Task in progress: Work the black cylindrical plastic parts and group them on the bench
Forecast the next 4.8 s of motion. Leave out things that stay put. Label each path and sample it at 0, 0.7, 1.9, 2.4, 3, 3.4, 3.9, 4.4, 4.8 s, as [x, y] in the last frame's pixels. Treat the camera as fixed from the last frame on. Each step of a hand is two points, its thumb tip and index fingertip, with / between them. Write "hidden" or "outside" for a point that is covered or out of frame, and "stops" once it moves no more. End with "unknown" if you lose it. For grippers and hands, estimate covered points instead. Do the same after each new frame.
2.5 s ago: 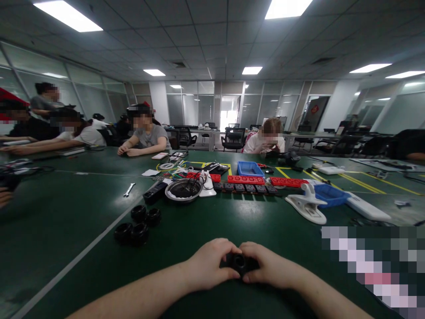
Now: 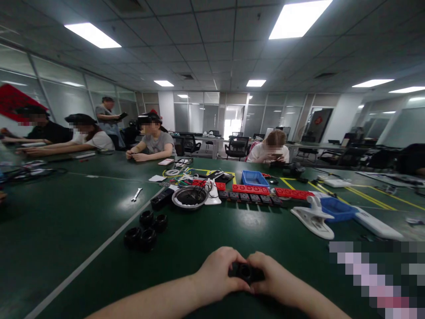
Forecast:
left hand: [251, 292]/[245, 269] [248, 288]/[245, 267] [246, 283]/[241, 266] [246, 283]/[240, 264] [248, 283]/[241, 265] [247, 282]/[247, 264] [248, 284]/[243, 265] [248, 282]/[247, 267] [244, 278]/[251, 264]
right hand: [250, 290]/[248, 277] [249, 293]/[244, 276] [240, 293]/[241, 268] [240, 286]/[243, 270] [238, 282]/[245, 272] [251, 286]/[246, 275] [242, 292]/[241, 269] [242, 294]/[247, 274] [248, 299]/[243, 271]

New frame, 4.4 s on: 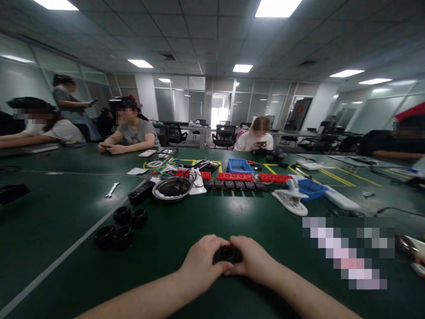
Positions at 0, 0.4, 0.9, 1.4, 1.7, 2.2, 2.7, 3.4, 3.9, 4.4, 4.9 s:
right hand: [225, 276]/[231, 257] [231, 280]/[227, 255] [221, 270]/[232, 257] [235, 274]/[231, 259] [232, 275]/[231, 260] [231, 272]/[230, 259] [222, 264]/[229, 250] [221, 272]/[226, 252] [222, 270]/[230, 257] [232, 271]/[232, 261] [228, 277]/[223, 254]

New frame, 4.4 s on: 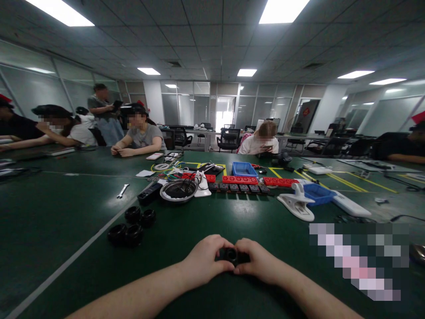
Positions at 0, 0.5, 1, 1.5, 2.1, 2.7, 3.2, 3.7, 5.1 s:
right hand: [235, 273]/[235, 264] [231, 279]/[227, 257] [224, 269]/[234, 259] [234, 276]/[235, 262] [236, 279]/[232, 266] [229, 275]/[230, 255] [228, 271]/[235, 259] [233, 280]/[234, 263] [238, 280]/[230, 261]

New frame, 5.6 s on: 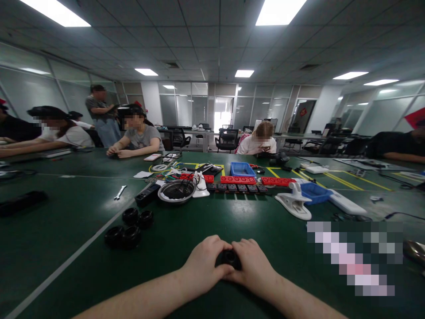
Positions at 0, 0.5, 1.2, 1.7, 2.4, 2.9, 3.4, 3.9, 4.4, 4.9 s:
right hand: [224, 275]/[230, 257] [229, 279]/[232, 263] [228, 278]/[233, 261] [234, 276]/[233, 263] [228, 281]/[234, 262] [233, 278]/[232, 261] [226, 278]/[229, 253] [226, 276]/[232, 257] [228, 280]/[236, 262] [236, 275]/[235, 263]

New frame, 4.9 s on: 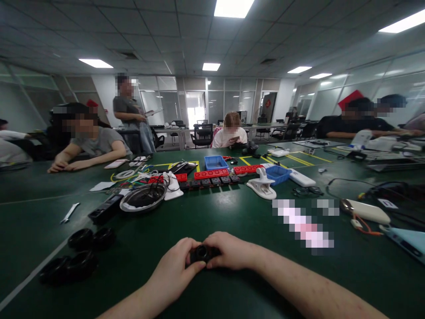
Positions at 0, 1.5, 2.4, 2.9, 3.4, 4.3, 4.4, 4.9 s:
right hand: [209, 270]/[208, 257] [210, 272]/[209, 259] [196, 270]/[207, 252] [204, 275]/[205, 256] [205, 277]/[202, 255] [205, 275]/[206, 256] [200, 275]/[206, 253] [207, 269]/[208, 257]

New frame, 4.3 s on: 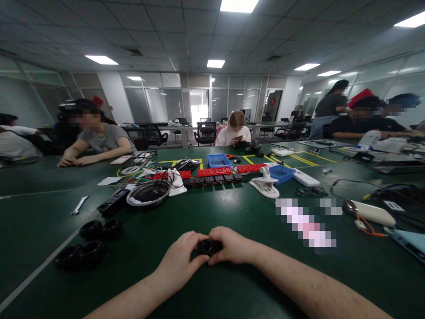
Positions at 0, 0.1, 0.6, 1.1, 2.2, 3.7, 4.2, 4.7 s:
left hand: [205, 256]/[209, 244] [205, 254]/[206, 244] [204, 254]/[210, 242] [204, 254]/[208, 242] [204, 253]/[204, 243] [208, 254]/[209, 242] [203, 252]/[211, 238] [203, 249]/[208, 235]
right hand: [209, 268]/[210, 251] [203, 268]/[210, 248] [211, 263]/[212, 251] [204, 269]/[206, 246] [201, 263]/[211, 248] [208, 266]/[211, 250] [212, 262]/[209, 250] [201, 265]/[206, 240]

